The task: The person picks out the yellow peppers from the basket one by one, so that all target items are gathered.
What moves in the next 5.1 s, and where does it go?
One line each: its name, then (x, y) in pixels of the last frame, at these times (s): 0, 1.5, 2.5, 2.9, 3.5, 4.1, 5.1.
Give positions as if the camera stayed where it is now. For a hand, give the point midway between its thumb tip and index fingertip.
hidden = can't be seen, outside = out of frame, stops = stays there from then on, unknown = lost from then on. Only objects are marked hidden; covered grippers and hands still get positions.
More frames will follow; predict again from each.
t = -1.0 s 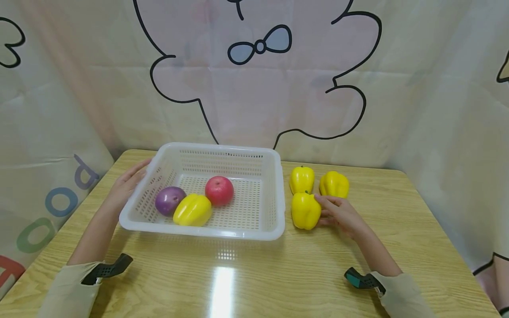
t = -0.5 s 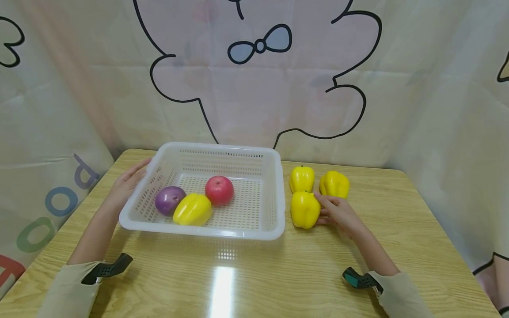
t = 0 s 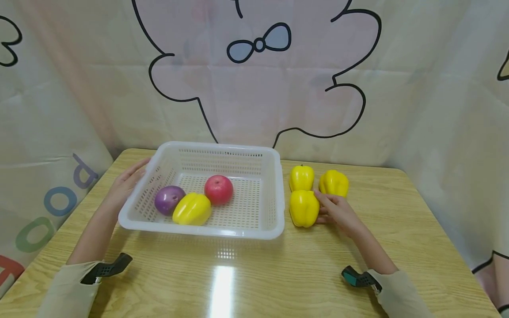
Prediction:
right hand: (317, 195) (319, 199) (328, 196) (331, 195) (331, 196) (324, 191) (290, 172)

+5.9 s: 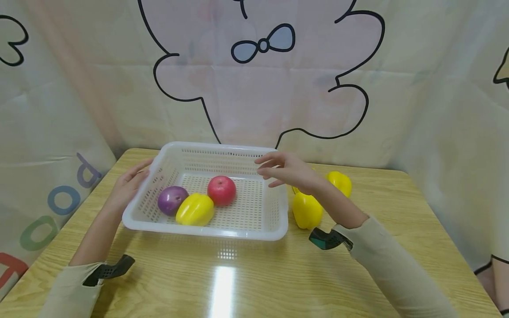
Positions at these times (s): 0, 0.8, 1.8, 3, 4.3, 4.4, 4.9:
right hand: (260, 169) (236, 170) (214, 173) (206, 190) (200, 204) stops

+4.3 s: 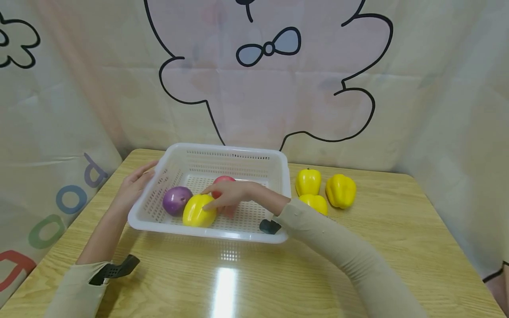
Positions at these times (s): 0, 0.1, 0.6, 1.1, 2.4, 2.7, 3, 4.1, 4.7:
yellow bell pepper: (200, 211) (200, 211) (200, 212) (195, 213) (178, 208) (175, 210) (177, 208) (189, 193) (201, 188)
purple onion: (177, 201) (177, 201) (177, 201) (183, 191) (195, 179) stops
right hand: (203, 205) (202, 205) (203, 207) (202, 205) (181, 205) (176, 204) (177, 200) (189, 183) (202, 177)

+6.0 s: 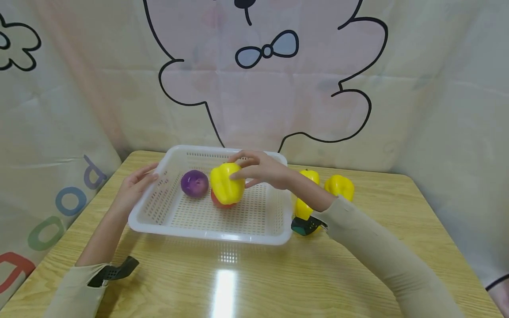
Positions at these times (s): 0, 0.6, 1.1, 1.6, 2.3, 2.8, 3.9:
yellow bell pepper: (227, 184) (235, 187) (243, 186) (252, 183) (266, 185) (278, 184) (307, 187)
right hand: (233, 171) (242, 174) (250, 174) (260, 171) (276, 173) (289, 172) (320, 178)

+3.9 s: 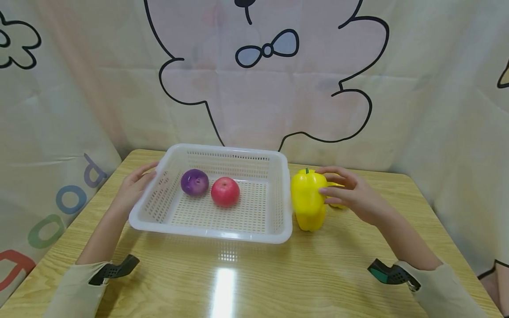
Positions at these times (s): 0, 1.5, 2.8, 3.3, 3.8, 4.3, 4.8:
yellow bell pepper: (309, 192) (346, 201) (350, 216) (348, 218) (346, 221) stops
right hand: (322, 182) (363, 193) (366, 207) (363, 210) (360, 211) stops

